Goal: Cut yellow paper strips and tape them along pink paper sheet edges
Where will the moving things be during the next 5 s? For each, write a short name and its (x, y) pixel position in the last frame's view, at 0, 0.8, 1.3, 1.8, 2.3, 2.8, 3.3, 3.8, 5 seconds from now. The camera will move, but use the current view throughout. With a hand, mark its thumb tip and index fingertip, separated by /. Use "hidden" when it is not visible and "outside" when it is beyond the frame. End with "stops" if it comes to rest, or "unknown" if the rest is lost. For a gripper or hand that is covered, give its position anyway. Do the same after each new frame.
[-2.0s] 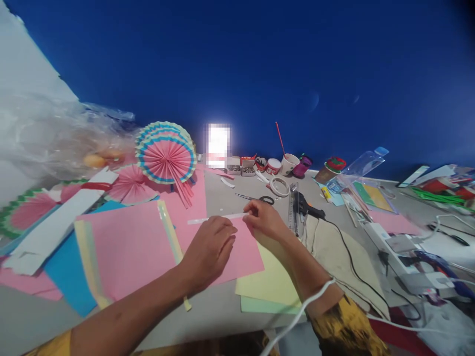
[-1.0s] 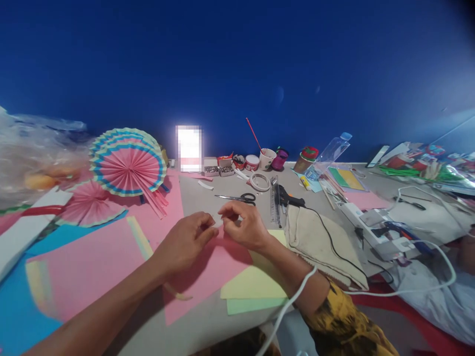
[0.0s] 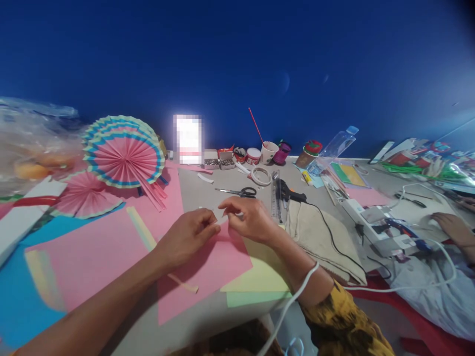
small pink paper sheet with taped edge: (206, 267) (221, 237) (214, 224) (203, 239) (211, 259) (204, 251) (212, 262) (218, 247) (200, 233)
left hand: (220, 224)/(209, 235) (207, 214)/(193, 227) (176, 191)/(179, 208) (184, 207)/(185, 212) (200, 221)/(203, 226) (190, 216)/(191, 222) (198, 223)/(199, 228) (184, 204)/(186, 205) (188, 212)/(189, 215)
right hand: (232, 214)/(218, 206) (239, 196)/(241, 206) (247, 186)/(251, 198) (242, 201)/(237, 206) (218, 217)/(218, 211) (241, 212)/(237, 220) (217, 216)/(222, 210) (229, 208)/(232, 216) (190, 204)/(194, 211)

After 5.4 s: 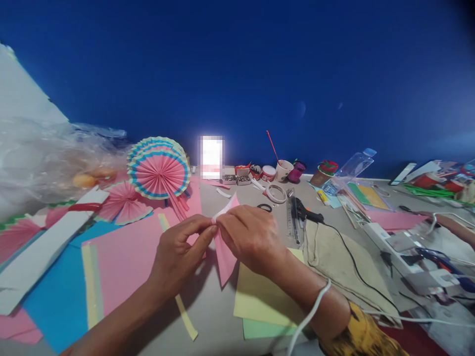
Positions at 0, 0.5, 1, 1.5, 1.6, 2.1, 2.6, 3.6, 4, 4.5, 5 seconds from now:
small pink paper sheet with taped edge: (226, 247) (223, 247) (222, 248) (227, 257) (229, 257) (231, 253) (236, 249) (235, 256) (239, 262) (238, 292) (238, 292)
yellow paper sheet: (266, 294) (266, 294) (266, 294) (266, 294) (266, 294) (266, 294) (266, 294) (295, 268) (292, 213) (234, 247) (230, 242)
left hand: (214, 227)/(216, 233) (213, 226)/(217, 235) (212, 227)/(218, 234) (214, 228)/(219, 237) (216, 229)/(219, 236) (215, 228)/(216, 234) (208, 220)/(207, 224) (212, 224)/(210, 236) (217, 234)/(221, 228) (206, 211)/(212, 227) (212, 220)/(208, 221)
right hand: (221, 220)/(222, 228) (221, 222)/(221, 230) (223, 222)/(224, 232) (227, 222)/(223, 231) (227, 223)/(223, 231) (230, 212)/(226, 205) (240, 216)/(244, 220) (297, 243)/(299, 244) (317, 204)/(316, 205) (248, 223)/(251, 223) (255, 214)/(258, 217)

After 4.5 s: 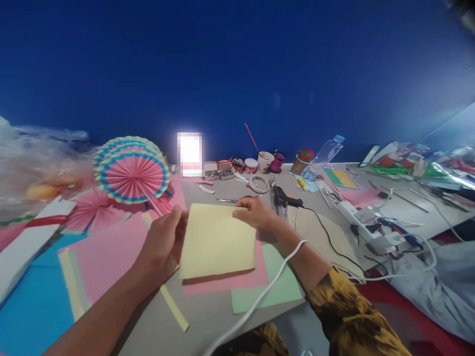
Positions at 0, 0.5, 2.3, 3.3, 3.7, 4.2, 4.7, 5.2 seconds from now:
yellow paper sheet: (218, 240) (214, 236) (213, 274) (213, 279) (213, 283) (224, 271) (220, 246) (213, 237)
left hand: (187, 209)/(195, 224) (196, 218)/(192, 219) unknown
right hand: (232, 216)/(235, 216) (238, 207)/(242, 209) (234, 231)/(228, 241) (225, 231)/(227, 239) (230, 232)/(230, 242) (233, 223)/(236, 231) (243, 208)/(246, 216) (245, 204)/(248, 214)

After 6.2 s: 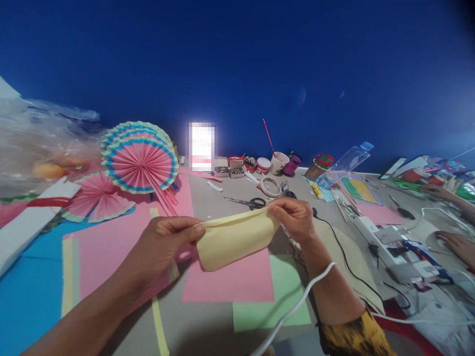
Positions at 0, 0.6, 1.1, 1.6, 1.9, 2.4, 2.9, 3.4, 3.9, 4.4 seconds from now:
yellow paper sheet: (236, 238) (227, 274) (228, 293) (242, 276) (257, 270) (228, 270) (241, 275) (241, 279) stops
left hand: (210, 228)/(209, 230) (212, 221)/(207, 239) (231, 254)/(216, 273) (234, 261)/(222, 273) (236, 266)/(221, 276) (207, 237)/(205, 242) (230, 257)/(237, 245) (229, 258)/(237, 246) (228, 259)/(239, 246) (224, 263)/(238, 246)
right hand: (267, 206)/(265, 212) (250, 222)/(252, 229) (241, 232)/(247, 236) (250, 222)/(255, 224) (253, 213)/(257, 218) (259, 233)/(261, 235) (262, 238)/(264, 238) (242, 249)/(238, 245) (243, 247)/(239, 238) (242, 250)/(241, 242)

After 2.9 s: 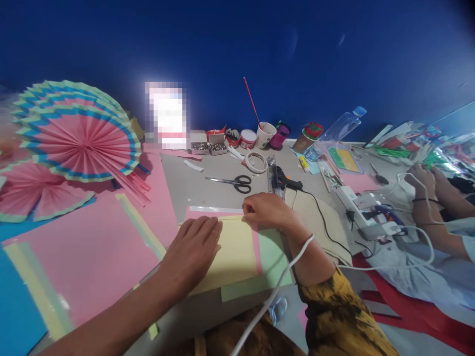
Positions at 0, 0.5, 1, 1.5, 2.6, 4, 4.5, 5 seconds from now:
yellow paper sheet: (226, 253) (226, 257) (227, 257) (225, 257) (214, 255) (214, 255) (222, 253) (213, 256)
left hand: (214, 239)/(221, 226) (214, 240)/(221, 227) (212, 241)/(223, 227) (209, 244)/(222, 227) (177, 227)/(185, 229) (192, 250)/(192, 230) (211, 244)/(215, 226) (208, 249)/(216, 228)
right hand: (247, 217)/(249, 217) (227, 229)/(223, 225) (228, 227)/(223, 219) (227, 230)/(226, 223) (228, 229)/(225, 221) (229, 228)/(225, 221) (228, 229)/(226, 222) (198, 266)/(208, 223)

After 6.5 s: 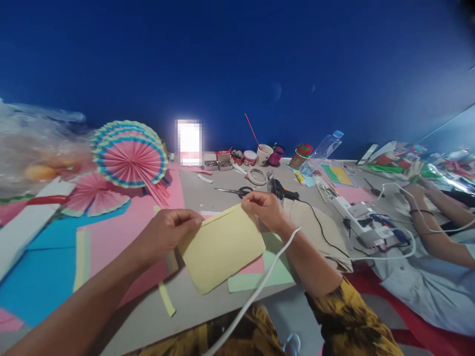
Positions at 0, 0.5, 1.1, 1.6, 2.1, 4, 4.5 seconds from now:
yellow paper sheet: (223, 246) (225, 234) (227, 232) (228, 232) (213, 254) (197, 241) (207, 182)
pink sheet with yellow and green borders: (119, 242) (91, 280) (118, 223) stops
left hand: (205, 220)/(202, 230) (160, 198)/(168, 206) (195, 228)/(189, 234) (199, 233)/(188, 241) (205, 226)/(205, 236) (190, 214)/(180, 221) (158, 173)/(181, 183)
right hand: (241, 204)/(243, 208) (237, 194)/(243, 197) (235, 190)/(245, 197) (235, 192)/(244, 199) (221, 201)/(229, 209) (254, 195)/(249, 199) (235, 189)/(238, 197)

